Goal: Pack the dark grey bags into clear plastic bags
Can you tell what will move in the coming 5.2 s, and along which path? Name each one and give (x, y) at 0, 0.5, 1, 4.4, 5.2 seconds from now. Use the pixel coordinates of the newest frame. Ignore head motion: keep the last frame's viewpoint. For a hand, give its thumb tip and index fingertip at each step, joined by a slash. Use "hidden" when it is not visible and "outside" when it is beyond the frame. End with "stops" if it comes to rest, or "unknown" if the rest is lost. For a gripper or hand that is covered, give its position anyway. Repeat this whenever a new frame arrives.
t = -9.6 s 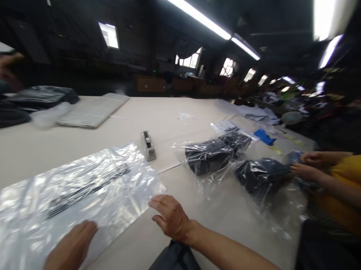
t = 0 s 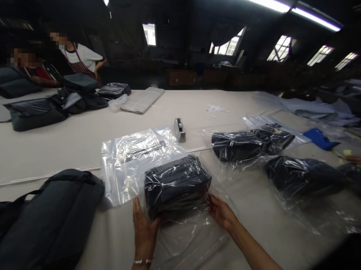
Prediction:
dark grey bag: (177, 185) (174, 187) (260, 188) stops
dark grey bag: (56, 221) (56, 221) (56, 221) (46, 269) (63, 261)
left hand: (156, 210)/(136, 199) (148, 221)/(148, 236) (138, 220)/(143, 223) outside outside
right hand: (210, 196)/(211, 195) (224, 204)/(225, 210) (230, 188)/(234, 181) (162, 211)/(161, 199) (114, 212)/(117, 199)

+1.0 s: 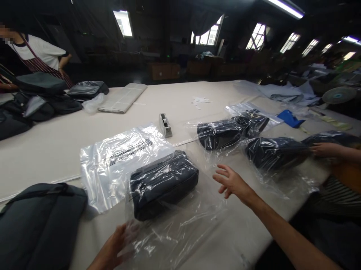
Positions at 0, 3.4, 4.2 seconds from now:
dark grey bag: (41, 227) outside (59, 269)
left hand: (126, 221)/(134, 223) outside outside
right hand: (213, 174)/(218, 167) (149, 208)/(150, 197) (94, 220)/(99, 206)

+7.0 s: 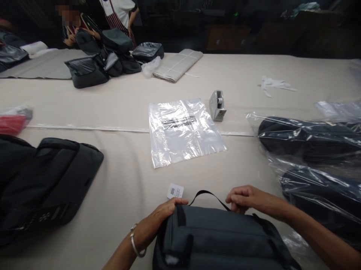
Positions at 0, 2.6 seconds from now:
dark grey bag: (220, 240) (197, 199)
left hand: (174, 204)/(186, 204) (173, 173)/(171, 181)
right hand: (230, 196)/(227, 204) (222, 199)/(216, 202)

